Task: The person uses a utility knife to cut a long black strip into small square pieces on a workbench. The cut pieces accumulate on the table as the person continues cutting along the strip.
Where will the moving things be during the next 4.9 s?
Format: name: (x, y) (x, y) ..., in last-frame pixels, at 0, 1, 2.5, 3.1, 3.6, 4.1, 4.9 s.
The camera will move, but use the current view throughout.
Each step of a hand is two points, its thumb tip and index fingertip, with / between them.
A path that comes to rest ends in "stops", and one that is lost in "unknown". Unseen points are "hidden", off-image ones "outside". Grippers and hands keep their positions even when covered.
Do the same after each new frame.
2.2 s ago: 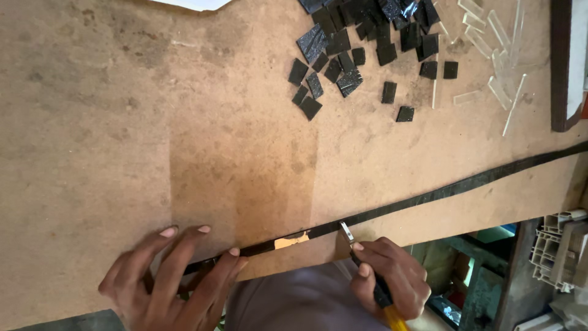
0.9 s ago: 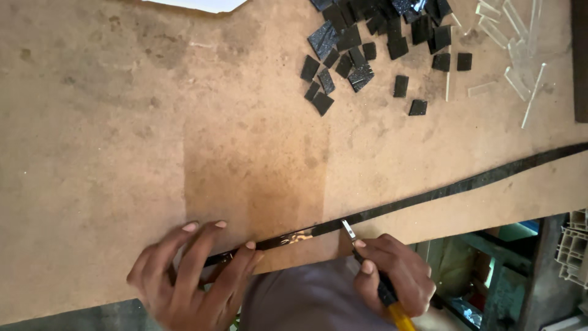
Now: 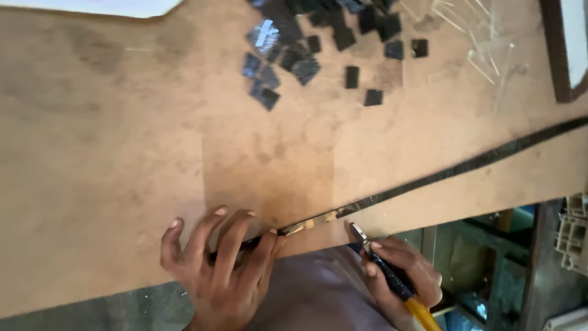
yellow and black cutter: (395, 280) (424, 249) (434, 254) (414, 251) (410, 248) (400, 247) (399, 243)
long black strip: (461, 168) (476, 147) (480, 141) (486, 141) (483, 138) (473, 134) (474, 132)
left hand: (277, 235)/(268, 239) (314, 211)/(307, 212) (312, 212)/(309, 211) (307, 220)/(301, 214) stops
right hand: (369, 256)/(378, 244) (394, 217)/(400, 210) (401, 221)/(402, 216) (381, 217)/(389, 209) (377, 212)/(385, 207) (368, 216)/(376, 209) (370, 209)/(377, 206)

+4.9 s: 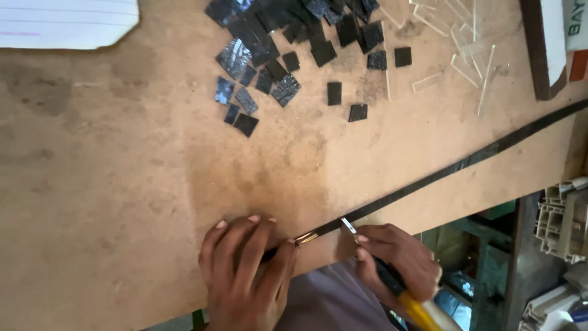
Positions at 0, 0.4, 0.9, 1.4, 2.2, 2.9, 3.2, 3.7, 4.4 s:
yellow and black cutter: (390, 279) (387, 283) (383, 286) (375, 286) (371, 293) (362, 294) (359, 295) (362, 297) (364, 304)
long black strip: (467, 163) (469, 162) (466, 162) (463, 163) (464, 170) (453, 168) (451, 167) (444, 171) (440, 172)
left hand: (292, 249)/(286, 244) (290, 250)/(286, 247) (292, 249)/(287, 242) (291, 250)/(286, 243) (289, 254)/(280, 246) (271, 263)/(258, 253) (270, 260)/(259, 254) (250, 265)/(240, 263) (250, 265)/(241, 264)
right hand: (359, 239)/(366, 237) (353, 242)/(364, 241) (351, 249)/(361, 245) (342, 244)/(354, 243) (337, 251)/(348, 250) (329, 257)/(339, 254) (325, 253)/(335, 252) (328, 256)/(336, 254) (326, 261)/(332, 262)

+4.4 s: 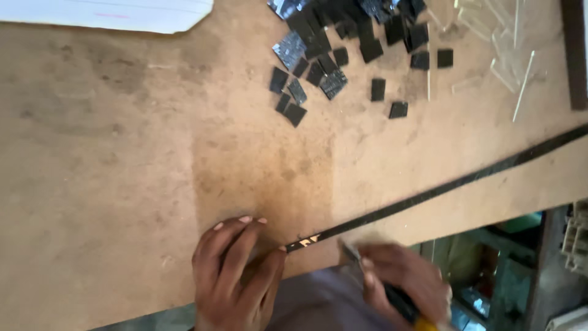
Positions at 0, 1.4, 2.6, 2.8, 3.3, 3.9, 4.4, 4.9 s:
yellow and black cutter: (397, 298) (366, 297) (346, 306) (343, 304) (426, 308) (467, 290) (458, 257) (468, 286)
long black strip: (485, 172) (474, 172) (468, 174) (467, 171) (490, 185) outside (496, 196) (496, 196)
left hand: (284, 252)/(278, 250) (282, 253)/(277, 248) (276, 262)/(273, 253) (274, 258)/(272, 251) (287, 259)/(279, 248) (305, 267)/(306, 262) outside (453, 289)/(455, 274)
right hand: (359, 253)/(365, 255) (335, 258)/(343, 255) (315, 261)/(323, 258) (310, 260)/(319, 255) (385, 277)/(389, 269) (459, 306)/(432, 248) (435, 251)/(449, 220) (429, 289)/(444, 219)

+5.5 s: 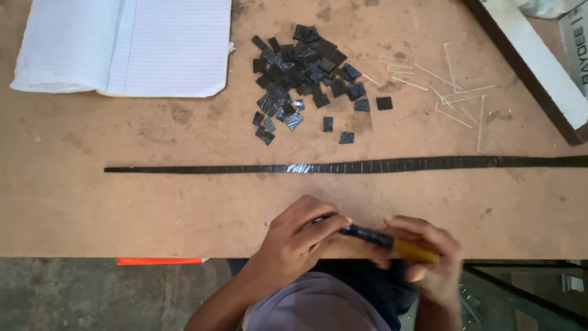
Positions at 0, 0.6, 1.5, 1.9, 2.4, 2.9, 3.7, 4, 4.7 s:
yellow and black cutter: (384, 241) (366, 232) (456, 274) (499, 287) (492, 279) (490, 277) (497, 277) (512, 247) (490, 254)
long black strip: (390, 165) (390, 165) (452, 164) (441, 162) (427, 164) (408, 168) (284, 173) (317, 160) (174, 192)
left hand: (340, 236)/(346, 219) (343, 234)/(337, 211) (397, 192)/(396, 166) (413, 171)/(411, 158) (405, 172)/(400, 157) (389, 175)/(384, 163) (366, 168)/(363, 151) (348, 163)/(344, 152) (289, 179)/(295, 168)
right hand: (408, 272)/(394, 216) (361, 240)/(362, 216) (430, 270)/(452, 255) (490, 282)/(508, 274) (487, 277)/(498, 267) (486, 279)/(493, 268) (501, 276)/(497, 267) (463, 252)/(459, 242) (466, 244)/(468, 235)

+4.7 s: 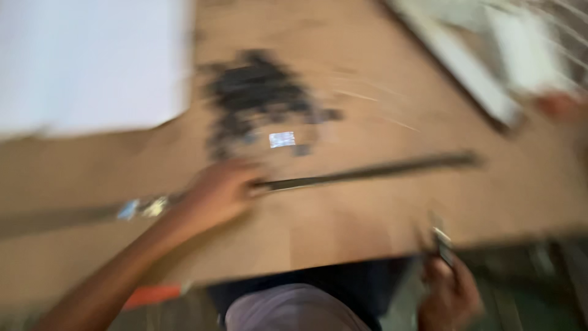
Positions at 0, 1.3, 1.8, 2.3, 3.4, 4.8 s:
yellow and black cutter: (448, 261) (433, 188) (405, 148) (420, 131) (394, 133) (395, 134)
long black strip: (142, 209) (164, 199) (156, 195) (159, 191) (175, 189) (162, 191)
left hand: (257, 195)/(262, 184) (307, 195)/(293, 191) (305, 182)/(278, 182) (300, 186)/(273, 183) (307, 194)/(278, 189) (304, 192)/(275, 189)
right hand: (426, 253)/(428, 245) (429, 194)/(425, 181) (409, 152)/(399, 139) (429, 126)/(428, 113) (401, 100)/(395, 123) (411, 107)/(402, 123)

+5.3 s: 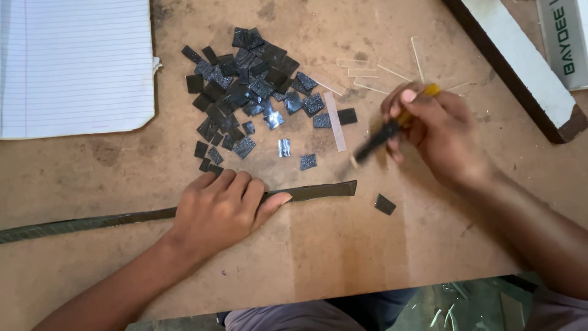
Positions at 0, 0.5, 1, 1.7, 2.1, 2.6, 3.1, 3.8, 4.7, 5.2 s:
yellow and black cutter: (390, 130) (391, 133) (392, 122) (392, 125) (386, 136) (386, 122) (389, 129) (382, 117) (370, 124) (365, 129)
long black strip: (96, 222) (91, 222) (86, 225) (77, 226) (74, 225) (67, 230) (62, 224) (51, 230) (46, 232) (33, 229)
left hand: (285, 201)/(246, 199) (285, 200)/(246, 198) (284, 201)/(245, 199) (282, 199)/(244, 199) (282, 199)/(243, 198) (280, 195)/(242, 195) (276, 188)/(237, 187) (276, 189)/(236, 190) (277, 190)/(236, 188) (267, 182)/(230, 181)
right hand: (408, 94)/(395, 113) (407, 96)/(394, 117) (414, 92)/(400, 113) (415, 95)/(401, 112) (406, 98)/(391, 119) (413, 96)/(398, 113) (413, 99)/(398, 117) (415, 93)/(399, 107) (402, 101)/(387, 117) (401, 104)/(383, 117)

